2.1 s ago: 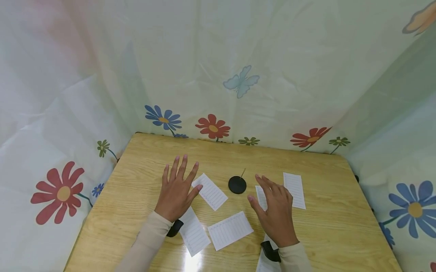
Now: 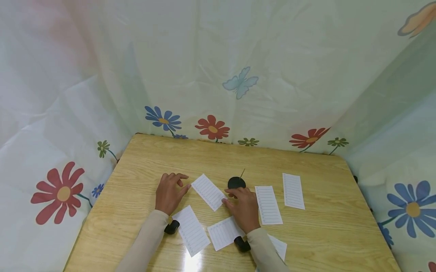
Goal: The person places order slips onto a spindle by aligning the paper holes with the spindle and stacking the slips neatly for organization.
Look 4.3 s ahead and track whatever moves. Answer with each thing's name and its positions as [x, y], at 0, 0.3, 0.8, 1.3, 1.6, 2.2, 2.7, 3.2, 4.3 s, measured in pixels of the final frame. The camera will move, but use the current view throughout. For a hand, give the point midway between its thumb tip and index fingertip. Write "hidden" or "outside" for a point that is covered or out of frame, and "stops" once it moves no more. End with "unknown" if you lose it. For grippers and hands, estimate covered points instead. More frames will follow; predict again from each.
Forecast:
white lined order slip: [208, 192] [208, 192] [208, 192] [210, 191] [209, 191] [209, 191] [209, 191] [211, 191] [219, 185]
left hand: [199, 182] [201, 182] [203, 183] [204, 184] [204, 184] [204, 185] [204, 184] [204, 182] [211, 175]
right hand: [233, 196] [234, 196] [234, 198] [233, 199] [233, 199] [233, 199] [233, 199] [236, 199] [244, 194]

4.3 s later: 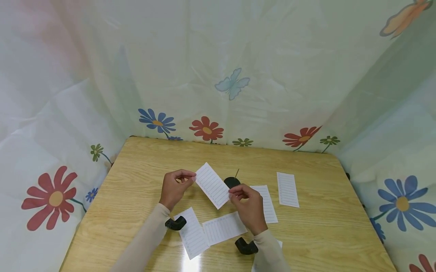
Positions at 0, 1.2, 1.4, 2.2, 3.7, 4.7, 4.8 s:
white lined order slip: [213, 185] [224, 183] [225, 185] [234, 183] [244, 180] [248, 180] [248, 180]
left hand: [206, 176] [217, 173] [219, 173] [228, 169] [239, 165] [245, 165] [245, 165]
right hand: [239, 194] [249, 191] [252, 191] [260, 188] [270, 184] stops

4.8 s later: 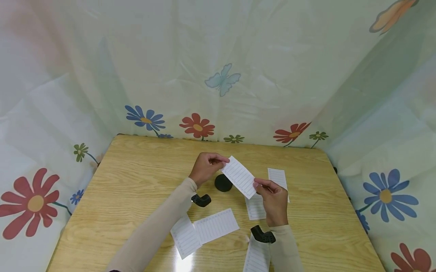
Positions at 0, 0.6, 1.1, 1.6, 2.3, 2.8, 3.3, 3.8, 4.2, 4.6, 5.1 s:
white lined order slip: [240, 178] [238, 178] [236, 182] [234, 185] [233, 189] stops
left hand: [237, 162] [236, 164] [233, 168] [232, 172] [231, 176] [230, 177] [230, 179] [229, 178] [228, 180] [225, 180] [216, 189]
right hand: [264, 181] [261, 182] [259, 186] [258, 189] [256, 194] [254, 196] [253, 196] [254, 197] [255, 199] [253, 198] [241, 207]

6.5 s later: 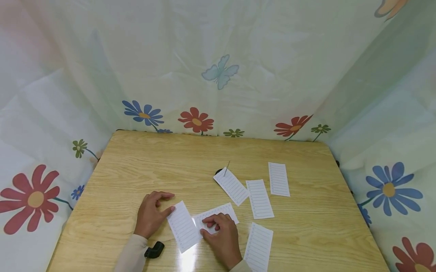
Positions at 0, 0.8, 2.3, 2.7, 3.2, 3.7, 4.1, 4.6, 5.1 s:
white lined order slip: [183, 226] [183, 226] [181, 224] [182, 224] [185, 221] [189, 220] [193, 217] [198, 214] [204, 210]
left hand: [183, 203] [181, 204] [181, 206] [182, 206] [182, 203] [185, 203] [188, 203] [192, 200] [199, 197]
right hand: [211, 227] [207, 229] [207, 225] [204, 230] [208, 227] [212, 222] [217, 217] [222, 214] [229, 210]

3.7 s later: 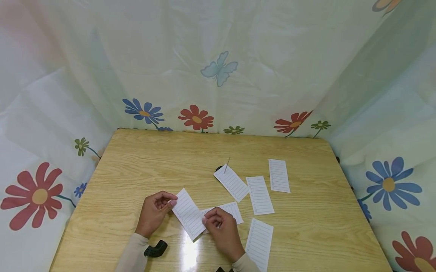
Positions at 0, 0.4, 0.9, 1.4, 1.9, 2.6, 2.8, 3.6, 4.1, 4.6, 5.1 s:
white lined order slip: [189, 215] [193, 212] [198, 209] [205, 204] [211, 199] [219, 191] [220, 189] [226, 182] [230, 177] [235, 173] [238, 169]
left hand: [186, 200] [189, 199] [193, 197] [199, 194] [206, 189] [213, 180] [214, 179] [221, 171] [225, 166] [231, 161] [235, 157]
right hand: [212, 218] [217, 213] [222, 210] [230, 206] [237, 201] [245, 194] [246, 193] [253, 187] [256, 183] [261, 177] [264, 174]

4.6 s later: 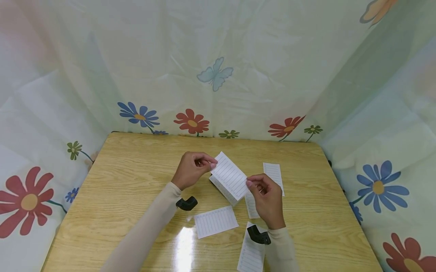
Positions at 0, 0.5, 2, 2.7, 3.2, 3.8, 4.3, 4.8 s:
left hand: [226, 164] [230, 160] [233, 158] [233, 159] [232, 162] [229, 166] [228, 171] [227, 173]

